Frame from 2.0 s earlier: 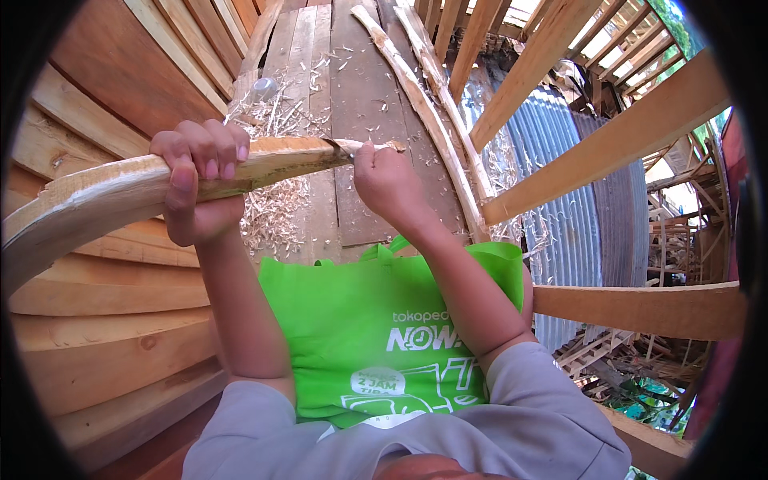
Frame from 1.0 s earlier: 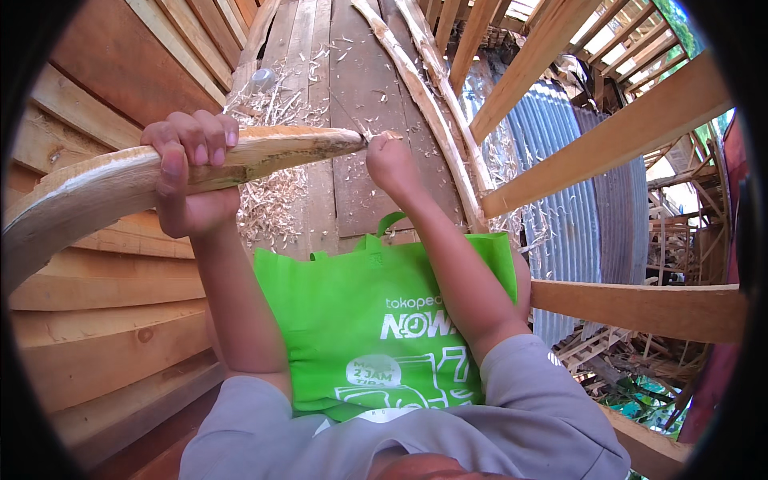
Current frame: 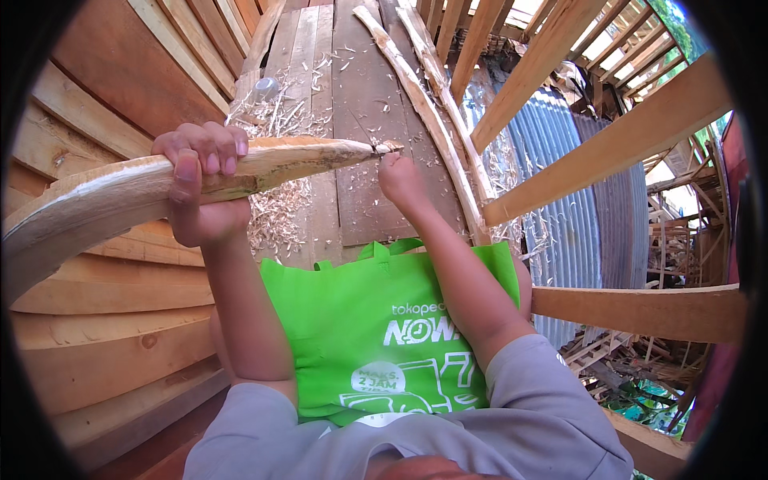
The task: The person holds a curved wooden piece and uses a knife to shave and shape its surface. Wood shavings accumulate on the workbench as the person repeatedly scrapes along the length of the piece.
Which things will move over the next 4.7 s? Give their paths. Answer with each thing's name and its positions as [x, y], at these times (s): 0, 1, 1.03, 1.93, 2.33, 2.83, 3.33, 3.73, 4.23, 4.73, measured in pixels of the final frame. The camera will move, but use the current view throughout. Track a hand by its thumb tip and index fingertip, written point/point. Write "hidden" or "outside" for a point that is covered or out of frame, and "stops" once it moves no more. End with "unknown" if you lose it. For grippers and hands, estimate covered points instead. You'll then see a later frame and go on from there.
knife: [374, 145] [379, 150] [371, 148] [382, 150] [384, 148] [379, 148] [367, 147] [396, 131] [404, 133] [409, 130]
right hand: [394, 153]/[389, 175] [394, 151]/[393, 173] [391, 150]/[390, 173] [392, 151]/[391, 170] [398, 151]/[397, 172] [393, 151]/[396, 172] [383, 149]/[388, 173] [397, 133]/[396, 154] [386, 144]/[395, 149] [395, 138]/[399, 149]

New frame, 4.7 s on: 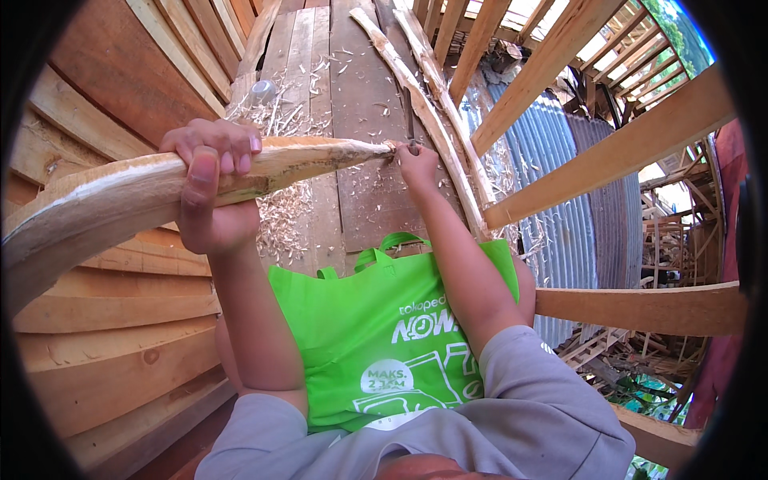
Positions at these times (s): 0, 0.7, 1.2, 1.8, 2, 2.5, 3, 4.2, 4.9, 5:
curved wooden piece: [226, 179] [220, 173] [245, 175] [248, 175] [247, 176] [245, 179] [245, 182] [247, 170] [193, 191] [192, 188]
knife: [410, 134] [395, 124] [392, 153] [383, 146] [370, 146] [381, 148] [380, 150] [390, 150] [366, 145] [374, 145]
left hand: [201, 166]/[195, 165] [192, 179]/[205, 125] [218, 148]/[201, 147] [223, 144]/[192, 161] [223, 146]/[194, 163] [223, 148]/[191, 161] [226, 149]/[193, 162] [227, 146]/[192, 152] [222, 143]/[197, 159] [227, 142]/[201, 158]
right hand: [396, 143]/[400, 154] [397, 138]/[395, 146] [395, 162]/[398, 188] [393, 155]/[400, 179] [382, 152]/[390, 177] [389, 154]/[394, 179] [386, 159]/[388, 182] [390, 156]/[400, 179] [376, 156]/[374, 187] [383, 158]/[382, 187]

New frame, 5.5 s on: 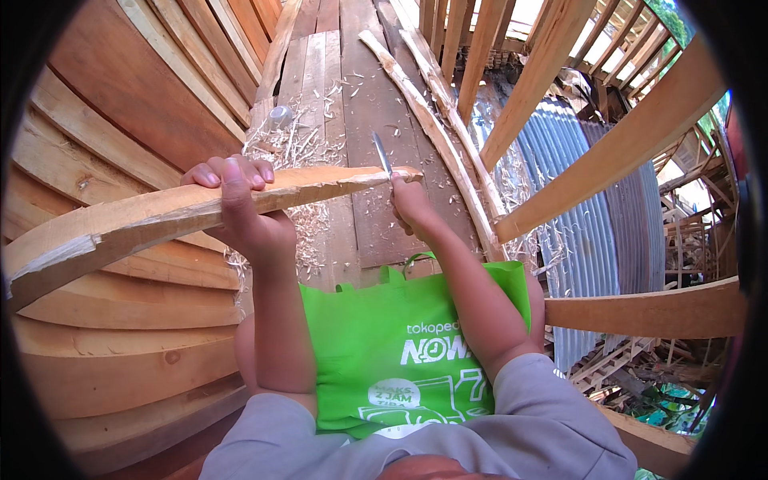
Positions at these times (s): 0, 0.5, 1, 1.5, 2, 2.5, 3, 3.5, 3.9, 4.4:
knife: [386, 164] [392, 164] [374, 167] [382, 164] [383, 165] [362, 167] [400, 170] [398, 169] [390, 169] [386, 170]
right hand: [398, 179]/[393, 206] [401, 179]/[396, 204] [383, 178]/[387, 203] [389, 177]/[388, 203] [394, 178]/[394, 202] [378, 176]/[379, 205] [405, 177]/[410, 199] [407, 181]/[406, 198] [400, 182]/[400, 201] [398, 190]/[395, 203]

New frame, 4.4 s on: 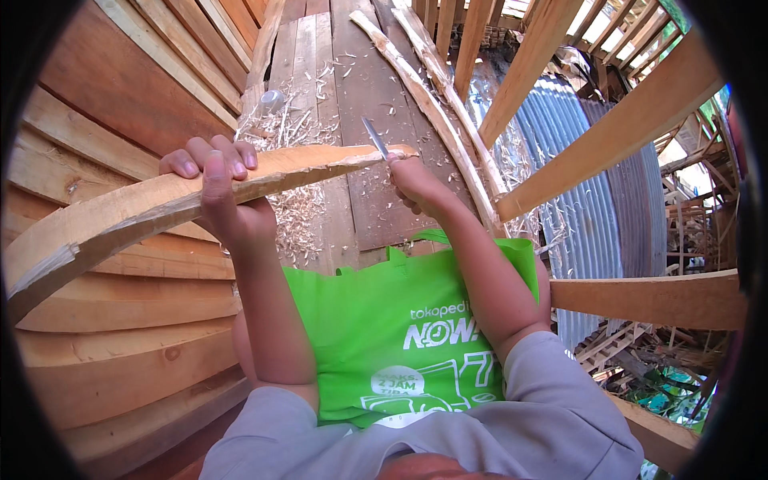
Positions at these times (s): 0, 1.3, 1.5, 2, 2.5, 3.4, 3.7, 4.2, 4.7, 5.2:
curved wooden piece: [226, 184] [217, 188] [213, 187] [210, 195] [236, 178] [223, 187] [224, 183] [217, 188] [217, 190] [231, 182]
knife: [383, 149] [386, 157] [390, 161] [363, 157] [400, 151] [377, 155] [387, 149] [387, 154] [354, 158] [365, 150]
left hand: [220, 159]/[195, 173] [222, 151]/[199, 165] [226, 149]/[201, 162] [215, 155]/[194, 172] [220, 144]/[198, 157] [229, 164]/[192, 170] [236, 158]/[199, 168] [232, 155]/[199, 169] [223, 161]/[193, 172] [222, 144]/[197, 163]
right hand: [396, 169]/[393, 182] [392, 159]/[397, 171] [402, 157]/[396, 190] [383, 154]/[385, 178] [414, 157]/[410, 178] [398, 159]/[399, 177] [403, 158]/[401, 176] [403, 160]/[401, 182] [375, 156]/[378, 179] [379, 151]/[375, 177]

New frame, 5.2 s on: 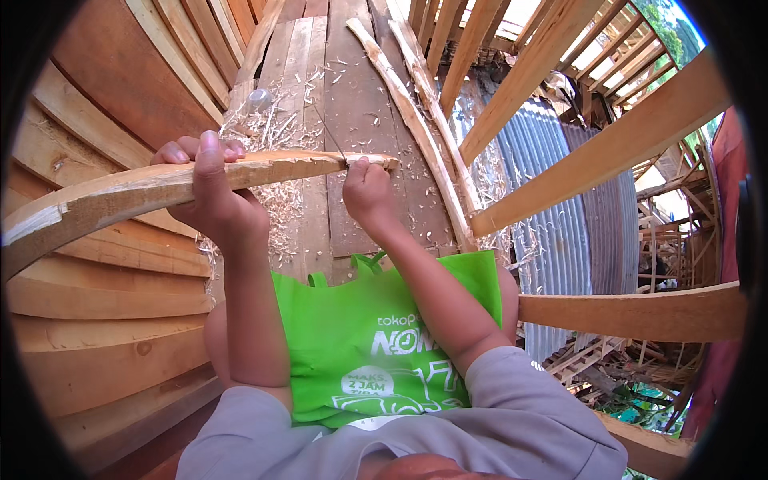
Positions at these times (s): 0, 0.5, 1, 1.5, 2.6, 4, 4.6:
curved wooden piece: [216, 176] [195, 180] [203, 173] [198, 173] [190, 183] [202, 178] [205, 172]
knife: [343, 157] [340, 155] [361, 155] [347, 154] [340, 160] [336, 159] [359, 155]
left hand: [212, 139]/[185, 155] [202, 140]/[182, 155] [211, 131]/[191, 148] [210, 129]/[188, 149] [202, 135]/[184, 156] [198, 131]/[184, 152] [198, 126]/[186, 148]
right hand: [357, 159]/[351, 183] [365, 165]/[361, 186] [377, 164]/[374, 183] [366, 157]/[359, 177] [363, 163]/[358, 183] [360, 162]/[352, 183] [373, 162]/[368, 180]

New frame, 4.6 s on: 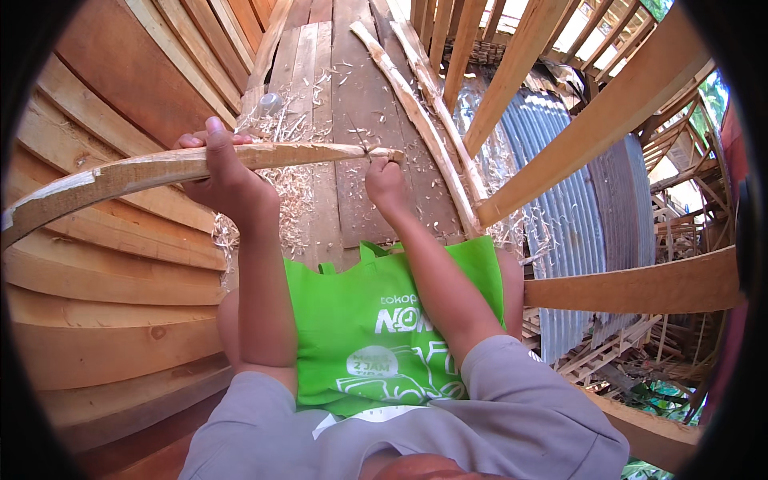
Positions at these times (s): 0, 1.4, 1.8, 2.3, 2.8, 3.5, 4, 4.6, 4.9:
knife: [366, 150] [355, 150] [340, 150] [362, 150] [378, 152] [349, 153] [345, 151] [374, 151] [346, 153]
right hand: [380, 156]/[377, 174] [368, 151]/[363, 174] [369, 153]/[367, 175] [372, 151]/[367, 175] [384, 155]/[380, 174] [369, 150]/[366, 173] [364, 149]/[364, 176] [381, 151]/[379, 174] [368, 150]/[369, 172]

